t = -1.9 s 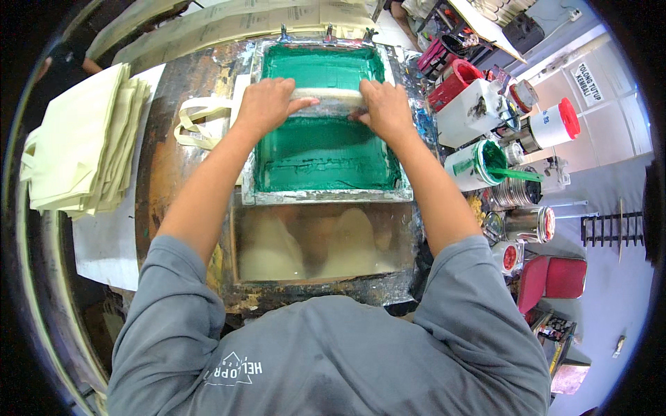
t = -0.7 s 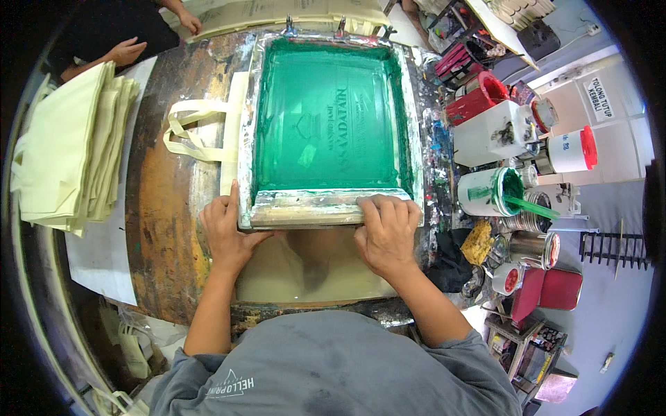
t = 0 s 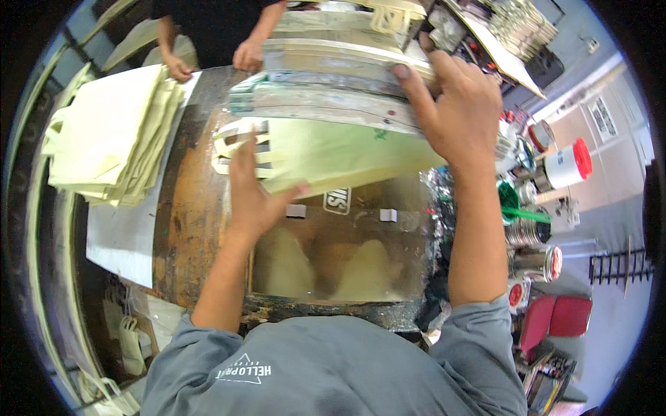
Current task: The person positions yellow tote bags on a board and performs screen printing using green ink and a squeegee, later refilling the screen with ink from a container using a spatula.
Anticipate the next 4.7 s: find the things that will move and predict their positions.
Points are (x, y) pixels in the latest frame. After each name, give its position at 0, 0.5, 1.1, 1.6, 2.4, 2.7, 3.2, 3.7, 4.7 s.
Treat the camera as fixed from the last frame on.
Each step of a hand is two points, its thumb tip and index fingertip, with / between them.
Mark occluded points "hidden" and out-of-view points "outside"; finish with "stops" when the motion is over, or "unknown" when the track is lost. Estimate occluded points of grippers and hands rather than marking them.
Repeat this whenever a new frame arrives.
wooden squeegee: (354, 62) (366, 37) (361, 27) (398, 25) (367, 13) (364, 30) (380, 29) (360, 136) (352, 106)
screen printing frame with green ink: (338, 102) (345, 75) (342, 64) (367, 68) (357, 60) (349, 71) (368, 71) (351, 127) (354, 152)
yellow tote bag: (333, 154) (333, 140) (277, 109) (252, 21) (252, 21) (252, 21) hidden hidden hidden
yellow tote bag: (104, 127) (104, 127) (104, 127) (102, 130) (232, 114) (304, 136) (340, 153) (268, 149) (268, 149)
left hand: (301, 183)/(260, 134) (289, 192)/(269, 170) (224, 153)/(206, 128) (123, 163)/(117, 155) (304, 181)/(301, 174) (376, 228)/(366, 180) (415, 253)/(403, 199) (303, 193)/(273, 145) (305, 242)/(267, 189)
right hand: (388, 74)/(435, 83) (422, 42)/(447, 47) (421, 26)/(448, 36) (445, 28)/(460, 22) (420, 20)/(444, 29) (396, 36)/(435, 45) (401, 23)/(442, 52) (388, 159)/(410, 130) (373, 121)/(382, 102)

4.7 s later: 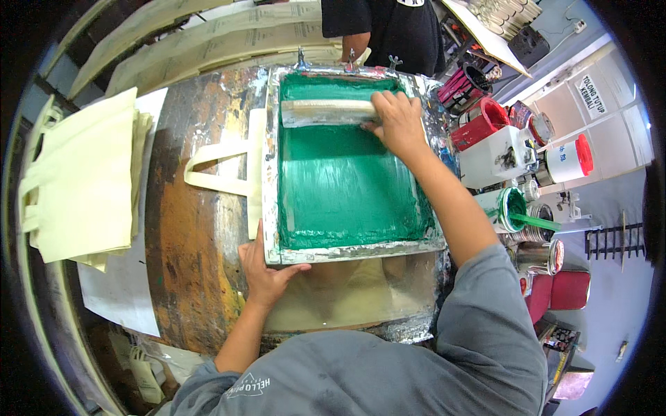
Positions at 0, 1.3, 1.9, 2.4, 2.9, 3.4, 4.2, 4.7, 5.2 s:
wooden squeegee: (341, 111) (347, 196) (351, 235) (366, 137) (366, 56) (372, 41) (378, 50) (369, 45) (370, 32)
screen printing frame with green ink: (352, 166) (352, 167) (350, 164) (353, 148) (336, 110) (342, 90) (353, 96) (345, 89) (342, 79)
yellow tote bag: (254, 172) (254, 172) (254, 172) (254, 172) (333, 165) (256, 160) (155, 64) stops
yellow tote bag: (83, 177) (83, 177) (83, 177) (83, 177) (83, 177) (83, 177) (83, 177) (71, 164) (241, 170)
left hand: (310, 270)/(260, 219) (345, 207)/(310, 196) (287, 263)/(258, 230) (282, 214)/(229, 163) (266, 228)/(276, 211) (146, 166)/(143, 150) (104, 211)/(85, 181) (82, 187)/(78, 168) (312, 216)/(320, 196)
right hand: (366, 126)/(375, 104) (376, 205)/(380, 185) (361, 254)/(384, 228) (401, 155)/(450, 145) (431, 65)/(465, 70) (432, 51)/(469, 65) (447, 55)/(476, 67) (437, 51)/(468, 64) (431, 37)/(463, 61)

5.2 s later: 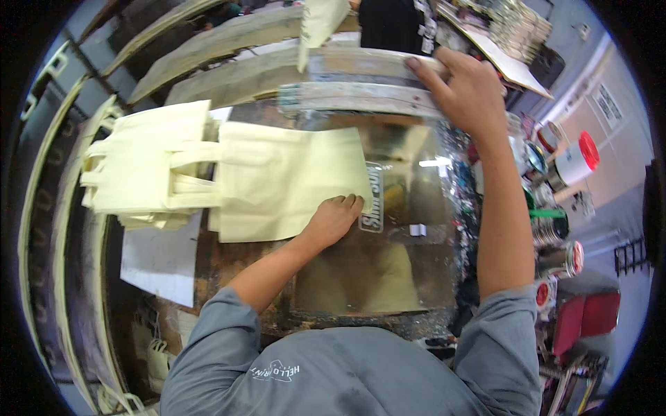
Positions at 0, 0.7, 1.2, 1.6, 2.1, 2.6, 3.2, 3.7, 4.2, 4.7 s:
wooden squeegee: (377, 67) (377, 74) (373, 82) (367, 75) (375, 69) (388, 68) (386, 73) (405, 74) (383, 129) (381, 205)
screen printing frame with green ink: (364, 99) (364, 105) (365, 100) (362, 99) (367, 94) (380, 101) (375, 105) (371, 96) (377, 146) (376, 163)
yellow tote bag: (291, 179) (368, 170) (365, 172) (366, 176) (366, 171) (369, 153) (369, 175) (365, 175) (305, 163) (305, 163)
small bunch of yellow tote bags: (286, 187) (369, 176) (362, 179) (366, 182) (370, 178) (370, 178) hidden hidden hidden hidden
left hand: (348, 214)/(356, 198) (424, 248)/(416, 203) (408, 261)/(396, 212) (397, 232)/(398, 208) (395, 220)/(398, 204) (379, 175)/(393, 161) (395, 230)/(401, 211) (409, 239)/(407, 212) (333, 186)/(294, 150) (340, 253)/(305, 208)
right hand: (410, 64)/(443, 77) (401, 64)/(442, 89) (406, 65)/(447, 86) (405, 60)/(444, 87) (406, 48)/(440, 78) (408, 59)/(437, 74) (408, 64)/(444, 84) (413, 61)/(446, 88) (409, 148)/(433, 129) (409, 222)/(417, 199)

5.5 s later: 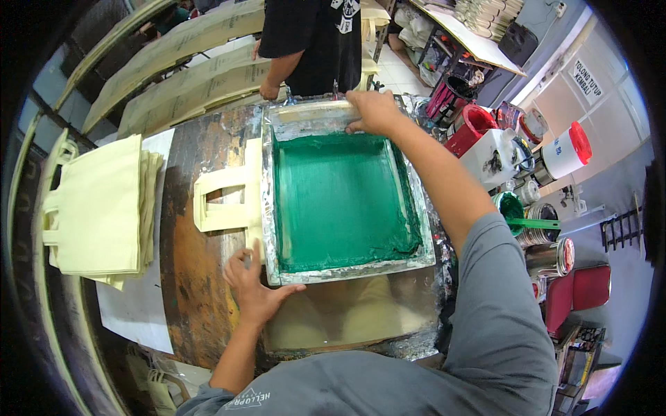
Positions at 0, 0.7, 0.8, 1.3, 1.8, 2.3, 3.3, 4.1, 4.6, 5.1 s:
wooden squeegee: (328, 114) (332, 128) (333, 136) (347, 219) (350, 261) (341, 207) (330, 80) (307, 51) (313, 83) (347, 212)
screen printing frame with green ink: (341, 196) (341, 196) (341, 196) (341, 196) (341, 196) (313, 189) (315, 125) (310, 98) (307, 111) (341, 193)
yellow tote bag: (252, 198) (252, 198) (252, 198) (252, 198) (252, 198) (252, 198) (191, 181) (149, 142) stops
small bunch of yellow tote bags: (333, 195) (333, 195) (333, 195) (333, 195) (333, 195) (333, 195) (333, 195) (335, 192) (254, 201) (254, 201)
left hand: (299, 287)/(255, 242) (327, 131)/(297, 128) (328, 140)/(297, 137) (340, 228)/(309, 220) (300, 284)/(269, 253) (270, 247)/(233, 214) (96, 214)/(105, 190) (383, 288)/(373, 234) (326, 229)/(268, 180) (310, 280)/(264, 240)
right hand: (353, 127)/(351, 101) (351, 137)/(357, 115) (352, 145)/(359, 123) (368, 227)/(377, 209) (363, 275)/(380, 253) (371, 221)/(415, 191) (368, 72)/(422, 78) (352, 34)/(413, 70) (363, 81)/(405, 69) (381, 233)/(391, 205)

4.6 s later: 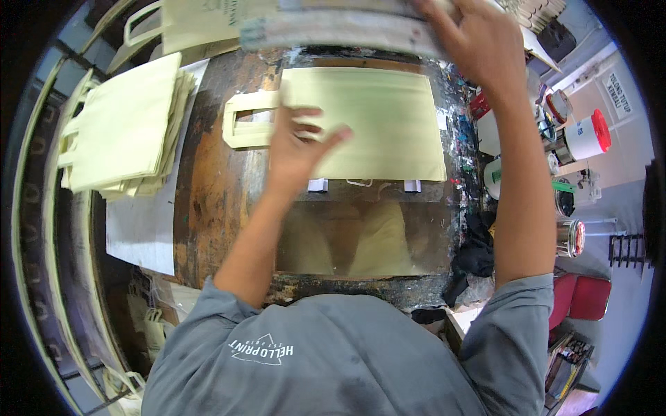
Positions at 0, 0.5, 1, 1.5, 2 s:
wooden squeegee: (359, 5) (374, 135) (366, 119) (363, 44) (364, 54)
screen printing frame with green ink: (349, 33) (369, 115) stops
left hand: (353, 140)/(302, 94) (327, 204)/(287, 158) (327, 214)/(288, 165) (317, 190)/(276, 136) (365, 57)/(335, 48)
right hand: (402, 4)/(439, 9) (404, 160)/(416, 133) (393, 133)/(400, 115) (389, 60)/(388, 38) (382, 68)/(387, 48)

